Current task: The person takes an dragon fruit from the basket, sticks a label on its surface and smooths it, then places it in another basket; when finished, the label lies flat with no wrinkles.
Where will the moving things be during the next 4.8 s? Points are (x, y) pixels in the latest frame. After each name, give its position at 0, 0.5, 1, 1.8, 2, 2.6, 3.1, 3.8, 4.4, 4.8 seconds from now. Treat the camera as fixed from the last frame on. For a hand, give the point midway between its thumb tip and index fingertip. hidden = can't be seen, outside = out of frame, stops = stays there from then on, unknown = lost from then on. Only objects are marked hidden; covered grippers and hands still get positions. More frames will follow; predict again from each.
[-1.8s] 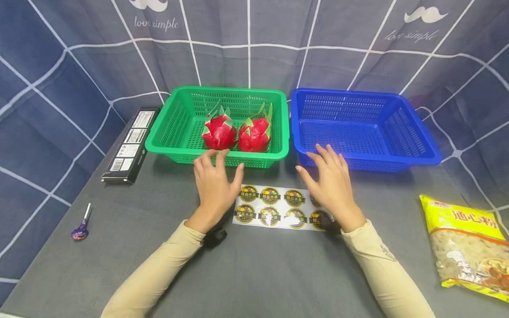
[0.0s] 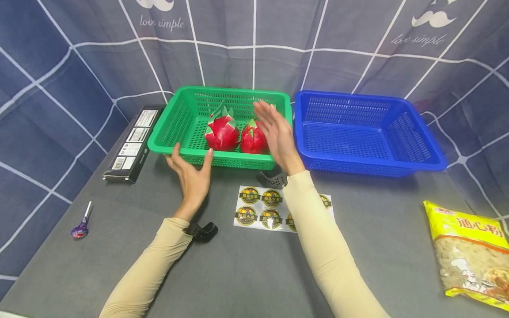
red dragon fruit with green leaves: (254, 138) (254, 138) (255, 138) (255, 137) (255, 136) (252, 138) (251, 131) (255, 124) (270, 204) (268, 263)
right hand: (263, 104) (262, 103) (255, 115) (249, 127) (247, 128) (247, 128) (248, 117) (260, 111) (274, 195) (270, 257)

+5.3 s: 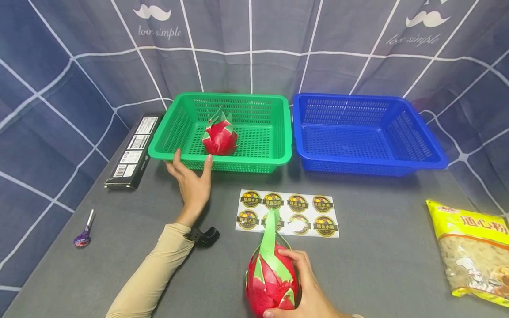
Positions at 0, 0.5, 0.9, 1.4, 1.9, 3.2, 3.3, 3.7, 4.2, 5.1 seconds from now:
left hand: (190, 153) (190, 153) (190, 153) (189, 153) (226, 169) unknown
right hand: (271, 283) (273, 277) (272, 277) (279, 267) (294, 243) (301, 216) (302, 210) (298, 191) (296, 196) (299, 199)

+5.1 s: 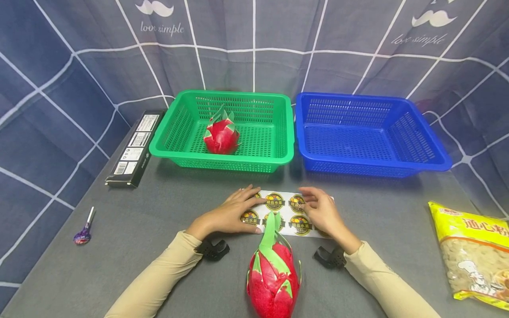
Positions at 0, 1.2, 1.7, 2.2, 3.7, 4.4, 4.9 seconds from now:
red dragon fruit with green leaves: (274, 280) (274, 280) (274, 280) (274, 281) (273, 215) stops
round black and gold label sticker: (298, 203) (299, 202) (296, 208) (297, 212) (298, 217) (296, 219) (293, 220)
right hand: (301, 199) (299, 201) (293, 207) (292, 210) (294, 209) (291, 212) (287, 214)

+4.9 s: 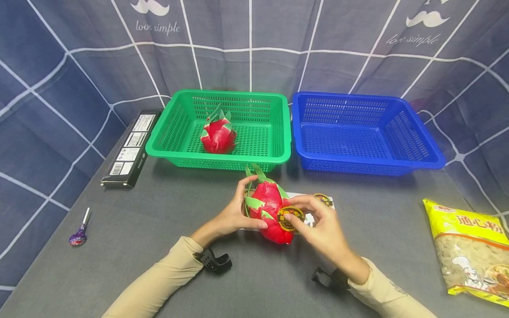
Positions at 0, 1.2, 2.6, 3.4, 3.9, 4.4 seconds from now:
red dragon fruit with green leaves: (270, 211) (273, 208) (274, 207) (282, 230) (282, 233) (293, 226)
round black and gold label sticker: (290, 218) (296, 211) (291, 212) (300, 247) (300, 245) (313, 238)
left hand: (261, 199) (261, 203) (259, 203) (271, 215) (272, 216) (269, 204)
right hand: (285, 213) (285, 207) (291, 199) (284, 209) (276, 226) (289, 213)

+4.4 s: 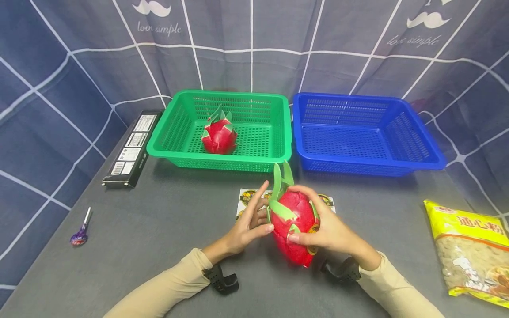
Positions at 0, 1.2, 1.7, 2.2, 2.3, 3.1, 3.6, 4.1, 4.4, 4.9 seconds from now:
red dragon fruit with green leaves: (293, 226) (373, 146) (336, 130) (319, 138) stops
round black and gold label sticker: (313, 238) (383, 165) (342, 136) (320, 145) stops
left hand: (269, 204) (313, 144) (313, 145) (312, 146) (313, 146) (308, 150) (271, 181) (188, 150) stops
right hand: (290, 213) (382, 128) (337, 113) (318, 126) (318, 126) (316, 114) (286, 131) (253, 157) (232, 162) (197, 128)

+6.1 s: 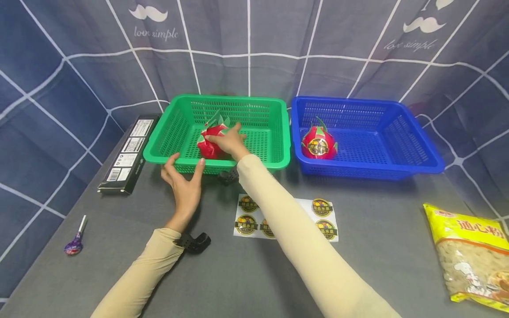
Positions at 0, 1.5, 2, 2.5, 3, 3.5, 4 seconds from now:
red dragon fruit with green leaves: (215, 141) (210, 142) (208, 134) (226, 127) (253, 154) (287, 216) (286, 263)
right hand: (222, 128) (208, 131) (211, 120) (237, 118) (271, 145) (300, 210) (295, 257)

